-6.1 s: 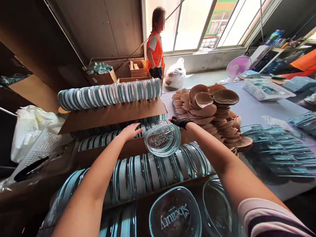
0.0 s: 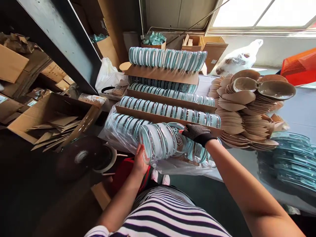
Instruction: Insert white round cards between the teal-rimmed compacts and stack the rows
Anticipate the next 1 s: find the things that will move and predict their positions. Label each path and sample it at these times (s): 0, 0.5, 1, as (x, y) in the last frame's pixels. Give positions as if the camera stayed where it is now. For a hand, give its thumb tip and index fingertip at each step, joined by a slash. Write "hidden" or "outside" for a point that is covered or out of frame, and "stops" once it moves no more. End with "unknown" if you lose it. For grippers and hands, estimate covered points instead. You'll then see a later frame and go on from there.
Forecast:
stack of teal-rimmed compacts with white cards: (158, 141) (153, 145) (156, 137)
clear teal-rimmed compact with lettering: (178, 137) (171, 142) (172, 139)
left hand: (143, 144)/(144, 137) (144, 159)/(137, 140) (145, 138)/(148, 134)
right hand: (180, 131)/(187, 133) (171, 136)/(172, 131) (169, 141)/(171, 132)

